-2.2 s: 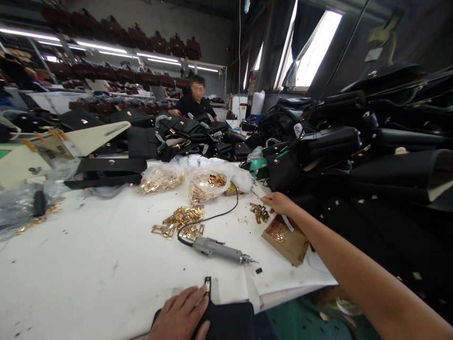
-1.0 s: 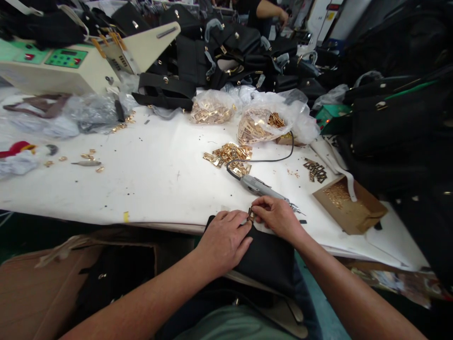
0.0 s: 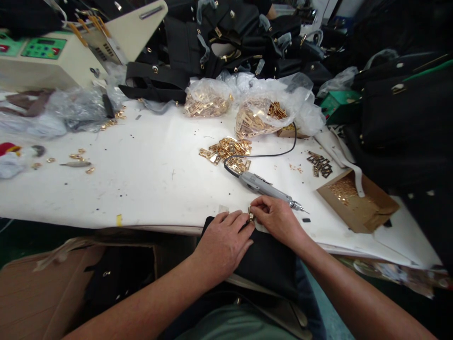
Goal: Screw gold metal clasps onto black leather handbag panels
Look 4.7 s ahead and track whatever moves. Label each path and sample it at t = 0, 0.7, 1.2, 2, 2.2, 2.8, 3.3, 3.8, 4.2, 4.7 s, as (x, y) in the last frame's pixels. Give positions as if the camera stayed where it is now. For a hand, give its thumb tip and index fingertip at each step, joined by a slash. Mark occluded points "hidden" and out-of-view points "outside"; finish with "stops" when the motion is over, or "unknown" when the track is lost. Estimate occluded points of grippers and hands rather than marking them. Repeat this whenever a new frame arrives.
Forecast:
gray electric screwdriver: (265, 188) (265, 188) (265, 188) (265, 188) (265, 188) (265, 188) (265, 188) (297, 156) (307, 136) (301, 134)
black leather handbag: (262, 258) (262, 258) (262, 259) (262, 257) (261, 255) (260, 255) (260, 257) (259, 250) stops
left hand: (251, 241)/(256, 226) (251, 241)/(256, 224) (250, 241)/(255, 225) (251, 241)/(255, 224) (251, 239)/(255, 222) (252, 239)/(255, 222) (248, 237)/(256, 221) (243, 236)/(255, 222) (246, 237)/(256, 222) (254, 238)/(256, 223)
right hand: (252, 208)/(250, 210) (253, 209)/(251, 211) (252, 208)/(251, 211) (255, 207)/(252, 211) (255, 209)/(253, 214) (256, 208)/(254, 212) (260, 202)/(256, 201) (303, 158)/(292, 161) (293, 124)/(290, 137) (286, 124)/(288, 137)

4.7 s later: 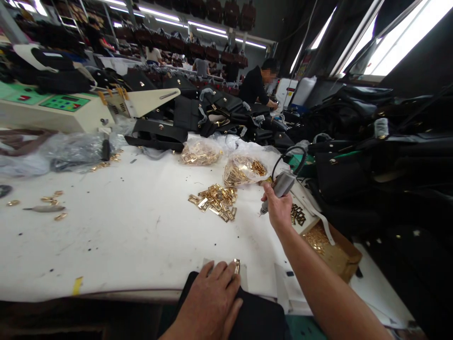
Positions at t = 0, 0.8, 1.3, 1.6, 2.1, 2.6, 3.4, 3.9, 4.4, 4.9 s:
gray electric screwdriver: (278, 191) (277, 242) (276, 241) (274, 241) (275, 243) (280, 232) (272, 241) (290, 221) (308, 201) (283, 189)
black leather handbag: (250, 316) (251, 336) (250, 336) (249, 335) (250, 336) (251, 333) (249, 329) (252, 327) (250, 320) (249, 314)
right hand: (266, 183)/(268, 192) (256, 238)/(261, 243) (254, 240)/(259, 246) (251, 241)/(255, 247) (253, 241)/(256, 245) (256, 229)/(259, 234) (245, 241)/(248, 250) unknown

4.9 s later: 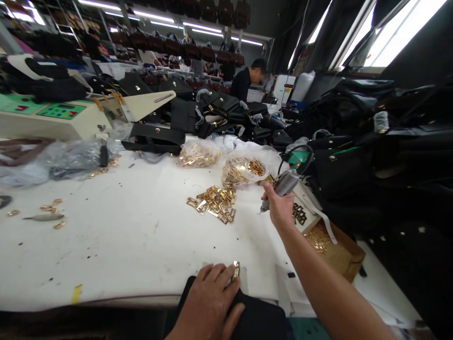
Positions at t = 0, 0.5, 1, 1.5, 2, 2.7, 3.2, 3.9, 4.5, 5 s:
gray electric screwdriver: (281, 189) (294, 207) (282, 255) (283, 256) (283, 257) (282, 256) (282, 258) (287, 251) (276, 246) (266, 252)
black leather handbag: (249, 318) (250, 333) outside stops
left hand: (243, 307)/(244, 283) (244, 303)/(245, 286) (247, 308)/(247, 288) (245, 302)/(246, 286) (245, 301)/(247, 287) (246, 302)/(245, 289) (245, 303)/(246, 288) (245, 306)/(245, 284) (243, 318)/(244, 292) (243, 319)/(243, 291)
right hand: (265, 183)/(268, 190) (277, 199)/(277, 208) (268, 243)/(269, 252) (266, 244)/(267, 254) (264, 245)/(266, 256) (264, 246)/(265, 260) (263, 248)/(266, 261) (267, 241)/(270, 251) (254, 240)/(258, 247) (236, 256)/(242, 268)

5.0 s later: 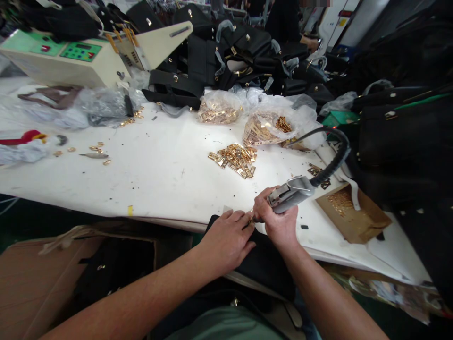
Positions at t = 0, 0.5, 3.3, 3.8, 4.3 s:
gray electric screwdriver: (286, 197) (270, 193) hidden hidden (266, 191)
right hand: (255, 198)/(260, 208) (246, 197)/(254, 206) unknown

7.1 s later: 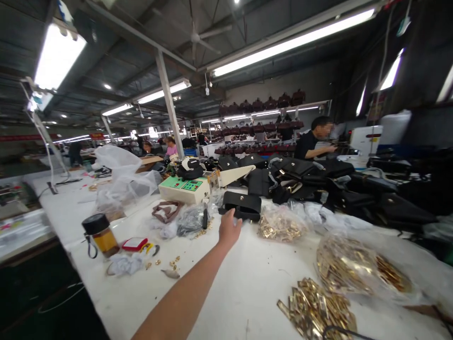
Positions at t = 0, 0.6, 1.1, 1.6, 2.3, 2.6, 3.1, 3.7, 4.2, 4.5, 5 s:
black leather handbag: (241, 206) (233, 228) hidden hidden hidden hidden hidden hidden hidden hidden hidden
left hand: (239, 221)/(237, 211) (235, 204)/(237, 203) outside/(224, 338) unknown

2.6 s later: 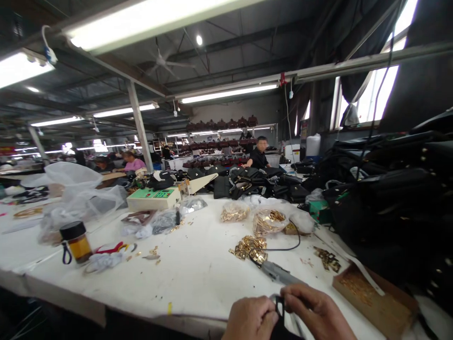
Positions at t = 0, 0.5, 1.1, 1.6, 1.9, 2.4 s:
black leather handbag: (282, 331) outside outside outside outside outside
gold metal clasp plate: hidden hidden hidden (265, 251) (269, 250) (273, 283)
left hand: (272, 316)/(272, 328) (270, 298)/(269, 312) (272, 319)/(274, 333) (263, 297)/(265, 308) (264, 296)/(265, 308) (268, 299)/(271, 308)
right hand: (286, 297)/(284, 307) outside (282, 266)/(281, 267) (268, 257)/(269, 256) (270, 246)/(274, 250) (273, 277)/(274, 278)

